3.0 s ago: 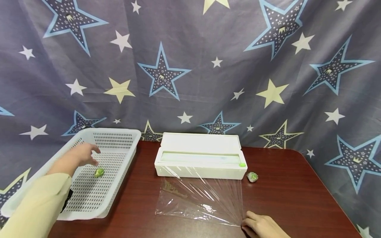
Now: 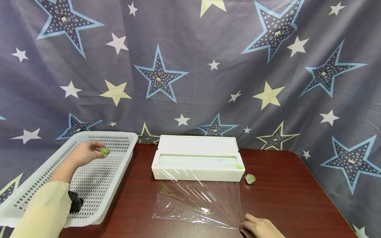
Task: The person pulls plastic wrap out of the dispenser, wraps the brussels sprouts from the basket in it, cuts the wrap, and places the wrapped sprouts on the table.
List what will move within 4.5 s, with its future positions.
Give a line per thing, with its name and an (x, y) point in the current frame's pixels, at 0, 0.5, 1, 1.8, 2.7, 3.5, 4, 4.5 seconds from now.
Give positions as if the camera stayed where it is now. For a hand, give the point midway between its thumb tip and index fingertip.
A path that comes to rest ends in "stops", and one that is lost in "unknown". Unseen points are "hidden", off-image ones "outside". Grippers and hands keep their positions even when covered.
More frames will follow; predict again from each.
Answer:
green brussels sprout: (105, 151) (106, 151) (115, 150) (136, 157) (158, 168) (175, 182) (186, 187) (194, 192)
left hand: (103, 151) (106, 151) (114, 150) (134, 157) (156, 169) (174, 183) (184, 187) (191, 192)

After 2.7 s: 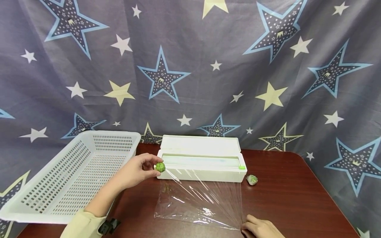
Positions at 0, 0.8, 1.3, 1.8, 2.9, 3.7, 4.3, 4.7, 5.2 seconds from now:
green brussels sprout: (160, 167) (177, 181) (188, 186) (196, 192) (192, 196) (191, 197) (191, 197) (188, 204) (187, 211)
left hand: (158, 168) (175, 182) (186, 187) (192, 192) (186, 196) (161, 203) (156, 206) (153, 211) (152, 215)
right hand: (236, 229) (236, 231) (236, 231) (236, 231) (236, 231) (236, 230) (236, 230) (237, 226) (240, 222)

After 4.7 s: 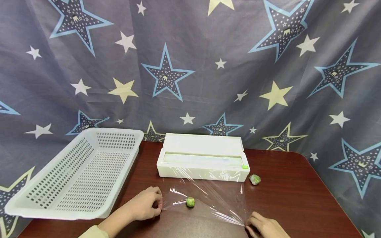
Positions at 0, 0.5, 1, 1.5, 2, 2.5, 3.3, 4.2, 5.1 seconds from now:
green brussels sprout: (190, 202) (189, 210) (191, 204) (191, 198) (191, 196) (192, 193) stops
clear plastic wrap sheet: (205, 197) (204, 198) (204, 195) (202, 193) (203, 191) (203, 188) (203, 188) (203, 187) (207, 189)
left hand: (155, 209) (155, 213) (157, 206) (159, 195) (161, 188) (160, 188) (161, 189) (162, 187) (173, 176)
right hand: (240, 225) (243, 222) (244, 214) (243, 204) (241, 195) (239, 192) (237, 193) (240, 190) (244, 177)

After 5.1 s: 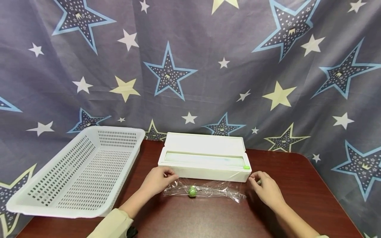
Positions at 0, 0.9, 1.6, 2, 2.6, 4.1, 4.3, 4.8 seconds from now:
left hand: (174, 176) (205, 173) (225, 167) (239, 165) (243, 166) (239, 167) stops
right hand: (246, 177) (240, 168) stops

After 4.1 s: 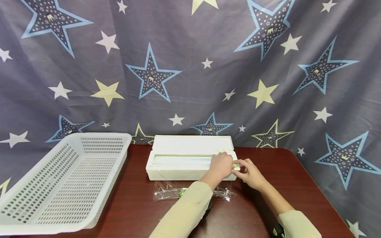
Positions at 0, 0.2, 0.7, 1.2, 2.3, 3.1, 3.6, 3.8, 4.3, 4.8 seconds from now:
green slide cutter tab: (236, 165) (236, 166) (233, 166) (223, 166) (201, 165) (174, 165) (159, 165) (158, 165) (156, 165) (154, 166)
left hand: (228, 166) (228, 166) (227, 166) (217, 167) (196, 166) (170, 165) (154, 166) (152, 166) stops

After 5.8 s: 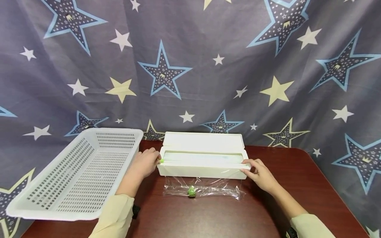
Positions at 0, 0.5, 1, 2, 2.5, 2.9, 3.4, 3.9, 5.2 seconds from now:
clear plastic wrap sheet: (204, 187) (204, 187) (204, 187) (204, 186) (204, 187) (204, 188) (204, 191) (204, 193) (203, 196)
left hand: (157, 160) (156, 164) (160, 168) (159, 168) (159, 177) (159, 185) (159, 193) (159, 198) (157, 204)
right hand: (238, 167) (238, 167) (238, 167) (239, 173) (240, 182) (241, 189) (241, 195) (241, 199) (239, 201)

